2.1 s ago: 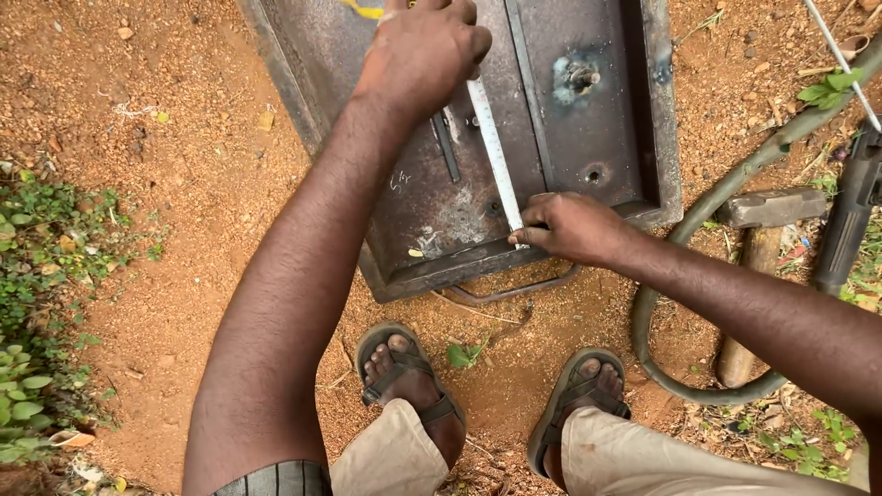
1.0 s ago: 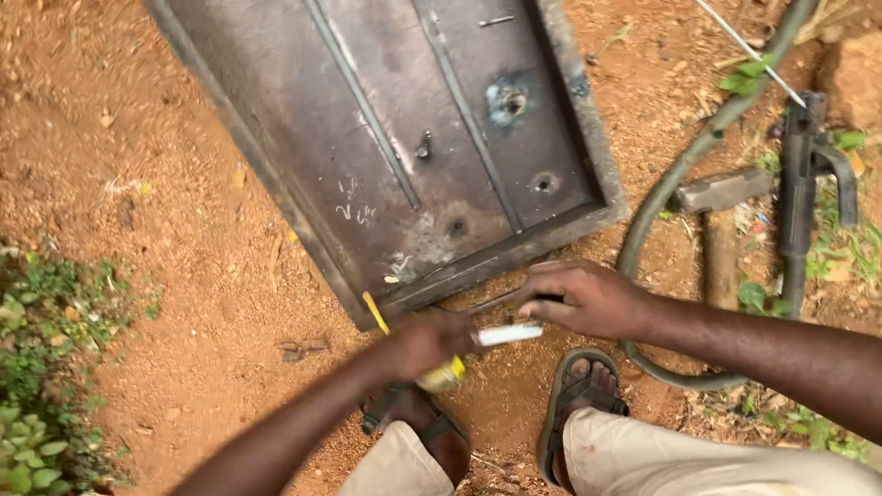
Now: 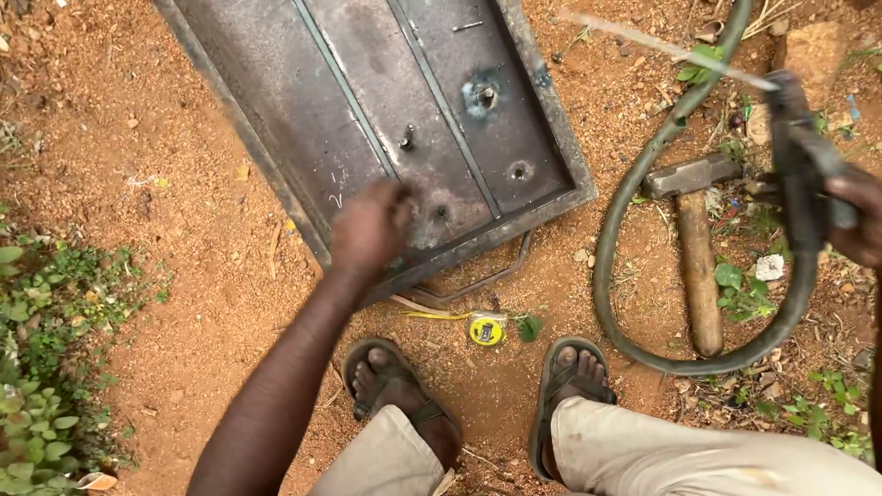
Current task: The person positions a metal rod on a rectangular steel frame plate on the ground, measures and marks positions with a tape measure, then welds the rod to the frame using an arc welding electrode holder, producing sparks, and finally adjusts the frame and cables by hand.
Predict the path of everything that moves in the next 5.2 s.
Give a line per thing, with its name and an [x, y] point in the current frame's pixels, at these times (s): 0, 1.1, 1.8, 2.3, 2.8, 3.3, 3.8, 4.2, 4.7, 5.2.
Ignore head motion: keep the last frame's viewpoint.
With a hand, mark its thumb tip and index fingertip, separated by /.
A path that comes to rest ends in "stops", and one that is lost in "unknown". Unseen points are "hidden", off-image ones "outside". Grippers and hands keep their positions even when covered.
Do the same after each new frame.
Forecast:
yellow tape measure: [487, 329] [487, 329] [475, 333] [474, 338] [504, 348] [437, 254] [421, 167] [381, 73] [391, 52] [394, 61]
welding electrode holder with rod and cable: [799, 165] [794, 253] [791, 256] [786, 256] [794, 125] [715, 103] stops
left hand: [409, 205]/[413, 197] [360, 158]/[326, 132] [481, 347]/[498, 317] [485, 351]/[500, 322] [524, 362]/[528, 344] [456, 276]/[443, 210] [428, 204]/[423, 129] [389, 97]/[420, 73] [392, 53]/[408, 50] [394, 72]/[410, 56]
right hand: [815, 175]/[778, 166] [715, 329]/[789, 225] [724, 339]/[770, 264] [727, 335]/[756, 266] [733, 203]/[779, 165] [650, 187]/[647, 169] [441, 174]/[441, 168] [493, 220]/[493, 216] [495, 237]/[501, 232] [492, 239]/[496, 232]

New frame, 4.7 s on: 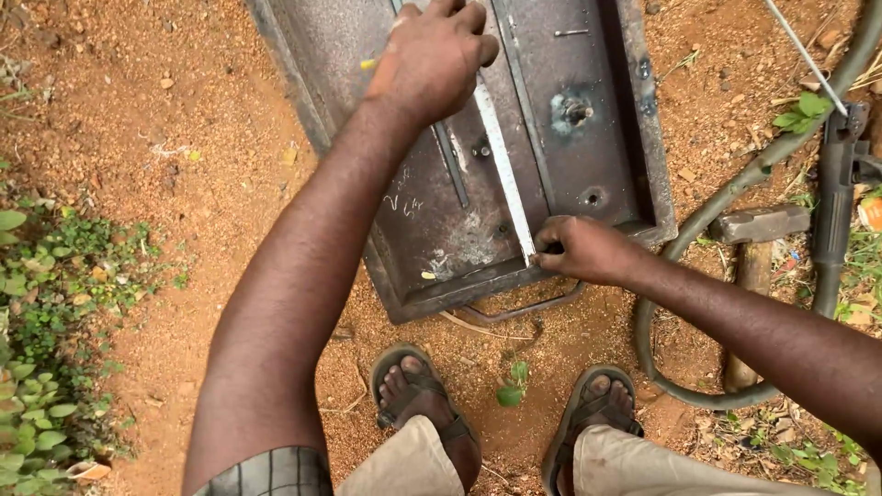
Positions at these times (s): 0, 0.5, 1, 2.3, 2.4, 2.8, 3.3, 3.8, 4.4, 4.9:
yellow tape measure: [466, 58] [467, 68] [558, 41] [426, 97] [404, 124] [372, 153] [371, 159] stops
left hand: [464, 58]/[481, 56] [461, 77]/[481, 62] [562, 48]/[576, 42] [440, 92]/[440, 90] [417, 119]/[416, 112] [387, 149]/[378, 140] [384, 155]/[374, 148] [384, 157]/[377, 154] stops
right hand: [539, 263]/[544, 256] [535, 264]/[539, 257] [617, 242]/[627, 228] [652, 123]/[656, 120] [629, 96]/[636, 95] [573, 80]/[574, 78] [564, 84]/[566, 78] [561, 95]/[563, 83] stops

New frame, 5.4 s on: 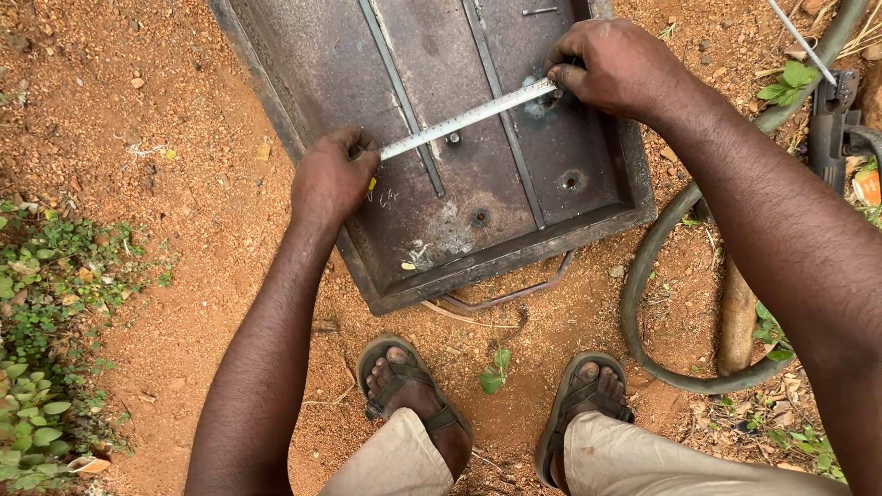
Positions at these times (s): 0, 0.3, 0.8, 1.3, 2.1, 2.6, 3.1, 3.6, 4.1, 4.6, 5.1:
yellow tape measure: [361, 160] [362, 159] [511, 323] [518, 354] [513, 363] stops
welding electrode holder with rod and cable: [830, 136] [830, 136] [830, 136] [830, 136] outside [829, 315] [822, 314] [818, 312] [842, 324] [736, 294] [719, 286]
left hand: [376, 155]/[370, 152] [375, 155]/[370, 151] [537, 313]/[538, 298] [533, 376]/[562, 349] [437, 140]/[396, 126] [446, 150]/[395, 130] [448, 148]/[394, 129] [449, 148]/[393, 131] [446, 148]/[392, 130] [448, 149]/[392, 132] [445, 151]/[385, 134]
right hand: [555, 77]/[559, 64] [554, 75]/[560, 62] [642, 245]/[636, 234] [876, 199]/[869, 204] [848, 309]/[839, 313] [839, 373]/[827, 347] [828, 377]/[825, 349] [824, 372]/[818, 364] [825, 375]/[805, 381] [761, 334]/[729, 326] [738, 324]/[714, 322]

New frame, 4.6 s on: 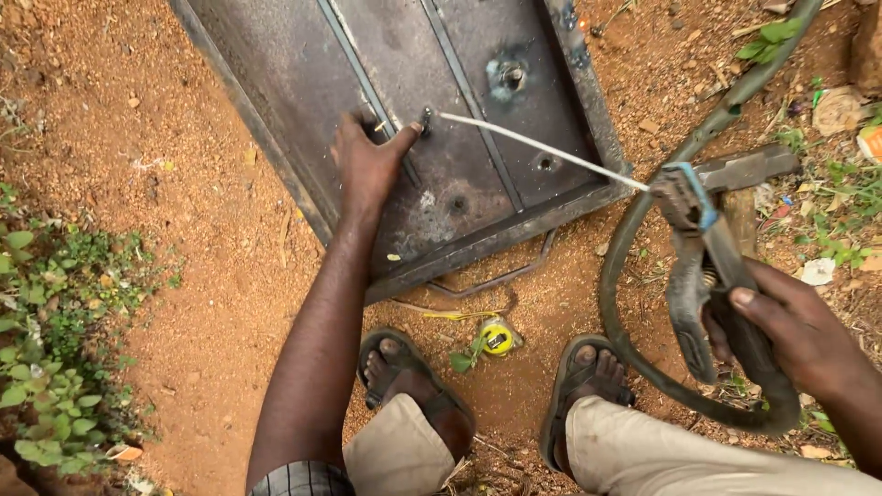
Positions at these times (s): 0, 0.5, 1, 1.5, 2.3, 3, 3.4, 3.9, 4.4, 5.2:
welding electrode holder with rod and cable: [717, 255] [697, 247] [700, 249] [689, 252] [664, 271] [659, 277] [663, 272] [654, 274] [651, 280] [703, 224]
right hand: [737, 291]/[709, 287] [711, 282]/[692, 283] [714, 283]/[690, 281] [702, 289]/[692, 293] [674, 311]/[679, 280] [666, 315]/[674, 284] [672, 312]/[679, 281] [669, 317]/[674, 281] [671, 323]/[677, 283] [725, 280]/[726, 221]

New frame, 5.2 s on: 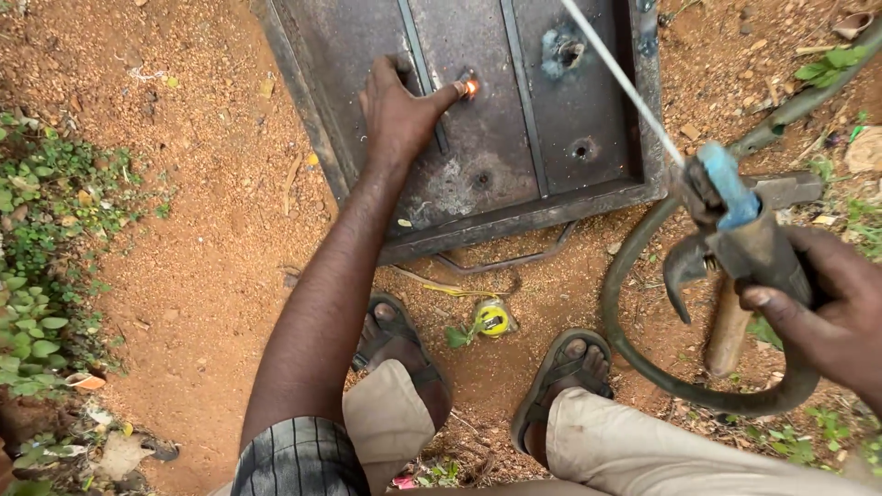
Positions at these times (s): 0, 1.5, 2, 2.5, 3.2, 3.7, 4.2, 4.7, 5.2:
welding electrode holder with rod and cable: [747, 241] [483, 361] [484, 358] [487, 355] [487, 357] [492, 355] [498, 355] [501, 363] [523, 361]
left hand: [461, 94]/[400, 66] [378, 225]/[365, 204] [384, 218]/[375, 205] [386, 221]/[383, 206] stops
right hand: [748, 299]/[758, 242] [511, 440]/[513, 362] [510, 442]/[516, 365] [512, 431]/[520, 358] [510, 435]/[522, 361] [519, 430]/[527, 358] [524, 431]/[529, 359] [539, 442]/[534, 369] [554, 437]/[552, 365]

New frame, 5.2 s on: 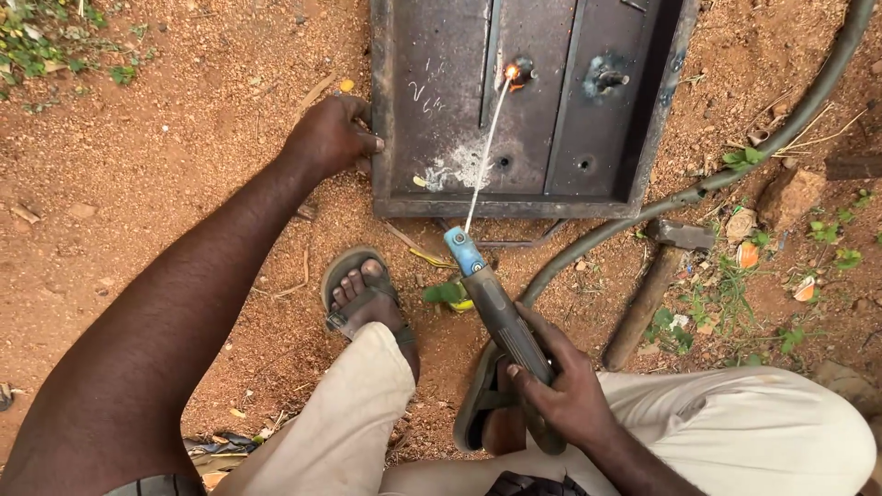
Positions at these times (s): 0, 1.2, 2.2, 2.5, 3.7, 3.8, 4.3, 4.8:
welding electrode holder with rod and cable: [493, 303] [493, 306] [488, 304] [488, 303] [489, 304] [488, 304] [486, 317] [801, 220]
left hand: [377, 145]/[375, 134] [377, 145]/[369, 132] [373, 143]/[368, 131] [372, 143]/[369, 132] [370, 147]/[362, 136] [370, 146]/[361, 134] [365, 141]/[365, 129] [357, 139]/[354, 133]
right hand: [512, 372]/[520, 309] [510, 372]/[517, 308] [506, 368]/[513, 304] [505, 367]/[513, 302] [507, 372]/[514, 306] [507, 371]/[514, 305] [515, 385]/[523, 317] [815, 273]/[766, 263]

